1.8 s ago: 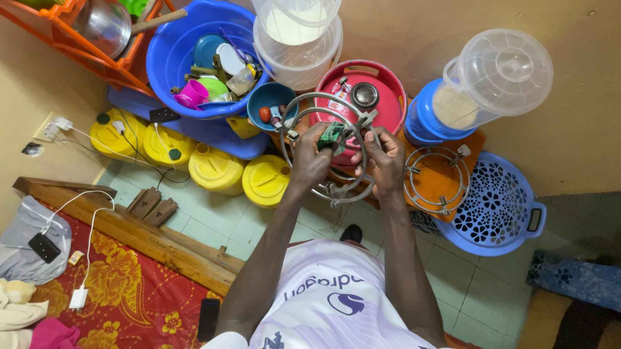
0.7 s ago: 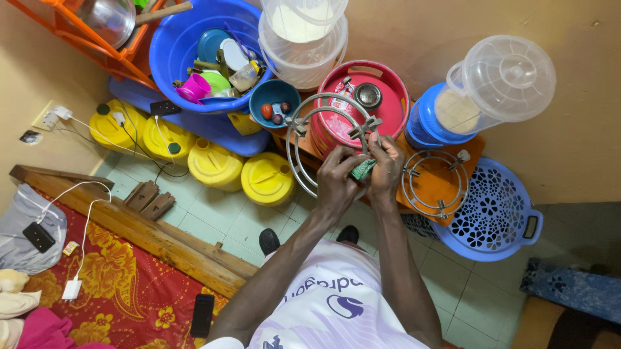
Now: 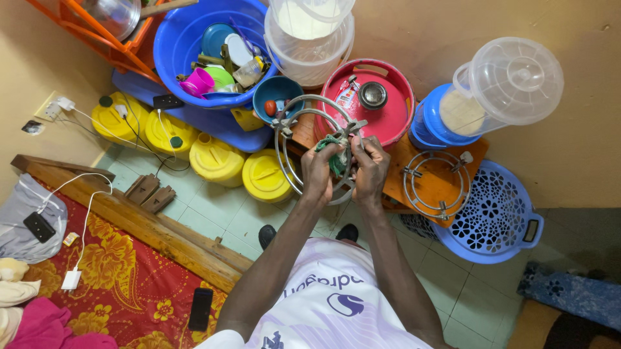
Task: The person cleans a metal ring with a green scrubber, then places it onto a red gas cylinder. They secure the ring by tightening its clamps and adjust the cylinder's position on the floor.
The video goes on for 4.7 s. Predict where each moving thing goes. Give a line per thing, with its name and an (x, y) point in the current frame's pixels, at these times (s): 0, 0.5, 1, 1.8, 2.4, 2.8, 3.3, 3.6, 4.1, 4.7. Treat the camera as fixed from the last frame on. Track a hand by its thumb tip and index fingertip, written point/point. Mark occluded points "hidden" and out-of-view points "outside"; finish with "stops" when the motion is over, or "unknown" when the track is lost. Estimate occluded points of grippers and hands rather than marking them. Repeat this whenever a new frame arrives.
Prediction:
metal burner ring: (316, 149) (316, 148) (338, 142) (318, 142) (321, 142) (329, 138) (338, 142) (331, 154) (333, 167) (333, 170)
green scrubber: (334, 152) (339, 159) (353, 178) (328, 148) (334, 156) (343, 163) (306, 132) (314, 133) (318, 156) (311, 148)
left hand: (338, 146)/(340, 142) (345, 155)/(348, 153) (359, 182)/(350, 175) (339, 144)/(326, 147) (339, 159)/(335, 145) (347, 169)/(346, 152) (318, 135)/(305, 120) (319, 134)/(320, 122) (311, 162)/(321, 147) (325, 153)/(319, 152)
right hand: (356, 138)/(351, 148) (365, 135)/(356, 145) (387, 134)/(374, 139) (348, 143)/(344, 145) (345, 144)/(342, 144) (355, 140)/(353, 144) (350, 143)/(355, 133) (342, 144)/(345, 134) (337, 159)/(336, 148) (337, 160)/(339, 151)

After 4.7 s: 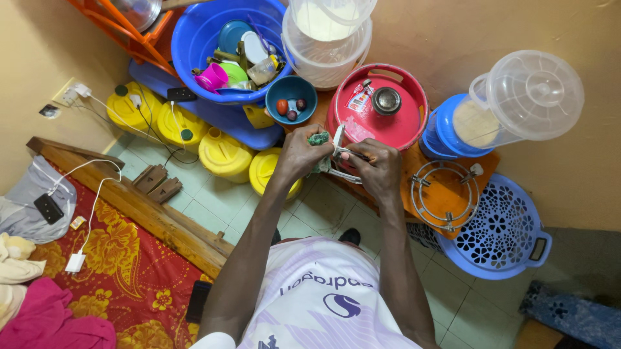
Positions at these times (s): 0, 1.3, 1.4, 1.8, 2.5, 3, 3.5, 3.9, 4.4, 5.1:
metal burner ring: (340, 165) (344, 177) (347, 175) (344, 172) (344, 189) (345, 195) (350, 185) (350, 185) (348, 197) (342, 199)
green scrubber: (319, 142) (330, 140) (328, 141) (328, 132) (348, 150) (356, 149) (357, 143) (339, 137) (351, 163) (338, 160)
left hand: (332, 147)/(327, 146) (334, 151)/(338, 144) (337, 151)/(338, 142) (339, 131)/(333, 129) (346, 163)/(358, 150) (365, 153)/(363, 145) (363, 140)/(360, 135) (342, 135)/(344, 133) (351, 173)/(345, 170) (338, 162)/(341, 167)
right hand: (344, 155)/(347, 146) (355, 159)/(359, 148) (354, 159)/(358, 152) (348, 166)/(354, 155) (341, 176)/(349, 163) (357, 170)/(378, 165) (363, 176)/(382, 173) (360, 178)/(378, 174) (351, 180)/(369, 174) (352, 188)/(371, 178)

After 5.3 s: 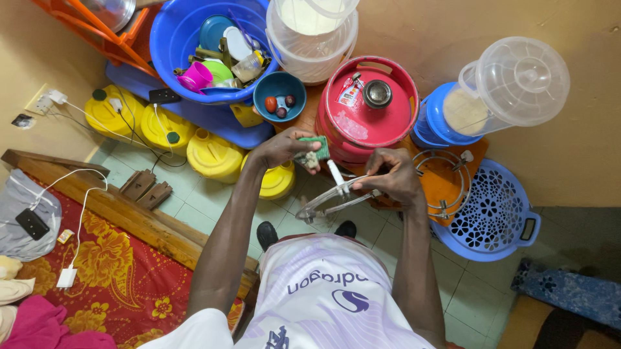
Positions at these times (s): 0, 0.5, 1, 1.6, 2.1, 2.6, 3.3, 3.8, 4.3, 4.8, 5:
metal burner ring: (337, 197) (343, 173) (342, 170) (341, 177) (342, 167) (342, 185) (348, 188) (335, 154) (317, 142) (273, 146) (279, 143)
green scrubber: (313, 150) (336, 128) (327, 135) (324, 134) (325, 140) (327, 158) (325, 144) (300, 162) (331, 180) (324, 171) (324, 165)
left hand: (318, 145)/(323, 153) (333, 135)/(326, 122) (326, 143)/(319, 130) (327, 142)/(323, 136) (329, 147)/(330, 138) (323, 159)/(335, 153) (329, 147)/(324, 140) (288, 138)/(299, 148) (332, 155)/(325, 138) (319, 148)/(299, 137) (311, 149)/(293, 136)
right hand: (356, 186)/(373, 178) (352, 175)/(373, 172) (343, 173)/(365, 171) (347, 170)/(365, 170) (347, 168)/(369, 169) (353, 169)/(375, 169) (354, 174)/(376, 172) (369, 141)/(357, 144) (365, 141)/(351, 149) (318, 171)/(325, 157) (333, 168)/(334, 156)

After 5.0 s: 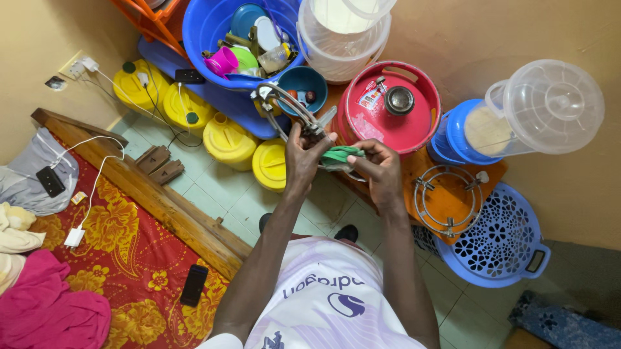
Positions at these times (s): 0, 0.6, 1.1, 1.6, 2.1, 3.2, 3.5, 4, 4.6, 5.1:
metal burner ring: (303, 126) (310, 138) (308, 135) (311, 131) (317, 132) (330, 152) (335, 152) (347, 149) (360, 146) (360, 147)
green scrubber: (343, 155) (387, 164) (394, 168) (396, 158) (381, 157) (392, 150) (399, 136) (406, 124) (403, 110) (391, 116)
left hand: (332, 137)/(316, 122) (288, 128)/(296, 124) (269, 130)/(283, 128) (262, 131)/(280, 122) (266, 135)/(283, 124) (290, 108)/(302, 115) (303, 121)/(312, 135) (303, 116)/(317, 136) (323, 120)/(337, 139) (324, 119)/(338, 141)
right hand: (351, 158)/(354, 147) (385, 151)/(392, 142) (401, 147)/(397, 143) (392, 149)/(393, 139) (366, 152)/(374, 138) (377, 144)/(376, 133) (382, 134)/(384, 122) (391, 119)/(407, 113) (395, 109)/(405, 103) (380, 115)/(388, 107)

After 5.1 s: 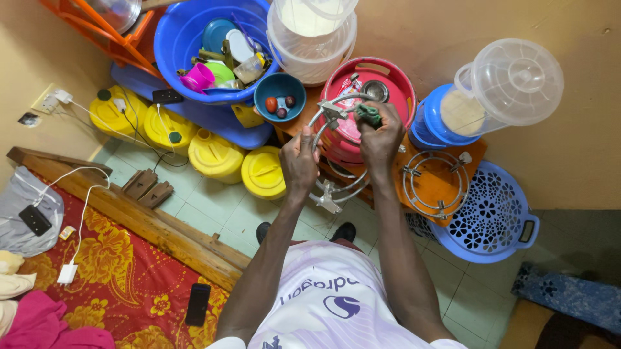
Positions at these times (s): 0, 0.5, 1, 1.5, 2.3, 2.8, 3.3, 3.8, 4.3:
metal burner ring: (342, 148) (344, 148) (346, 154) (338, 152) (335, 150) (339, 143) (341, 131) (331, 122) (338, 120)
green scrubber: (368, 114) (386, 112) (345, 123) (363, 125) (370, 135) (378, 122) (369, 126) (406, 137) (377, 140)
left hand: (302, 127)/(319, 146) (300, 126)/(319, 146) (299, 131)/(317, 150) (301, 128)/(316, 147) (298, 127)/(313, 144) (293, 122)/(311, 139) (303, 121)/(317, 139) (270, 115)/(294, 129) (279, 115)/(301, 129)
right hand: (357, 115)/(363, 106) (376, 111)/(386, 108) (337, 118)/(338, 112) (363, 120)/(368, 111) (370, 130)/(376, 120) (383, 125)/(382, 110) (368, 129)/(370, 121) (395, 135)/(405, 127) (372, 140)/(378, 134)

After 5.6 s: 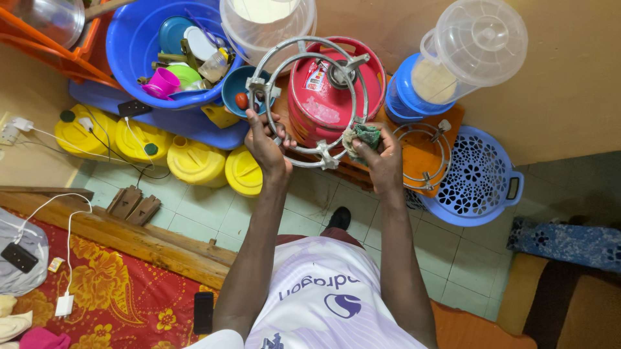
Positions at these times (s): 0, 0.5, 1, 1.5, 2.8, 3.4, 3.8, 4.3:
metal burner ring: (309, 103) (326, 114) (435, 150) (453, 172) (430, 165) stops
green scrubber: (362, 138) (385, 165) (449, 185) (509, 190) (474, 190) (467, 192) (486, 191) (422, 157)
left hand: (244, 114)/(275, 120) (269, 116)/(296, 127) (424, 153)/(423, 168) (477, 176)/(473, 172) (413, 153)/(411, 147) (413, 156)/(409, 147) (412, 154)/(404, 160) (390, 162)/(396, 154)
right hand: (357, 142)/(362, 130) (373, 154)/(376, 150) (442, 165)/(442, 161) (499, 180)/(499, 175) (465, 186)/(467, 185) (461, 186)/(464, 185) (479, 182)/(494, 187) (422, 153)/(423, 149)

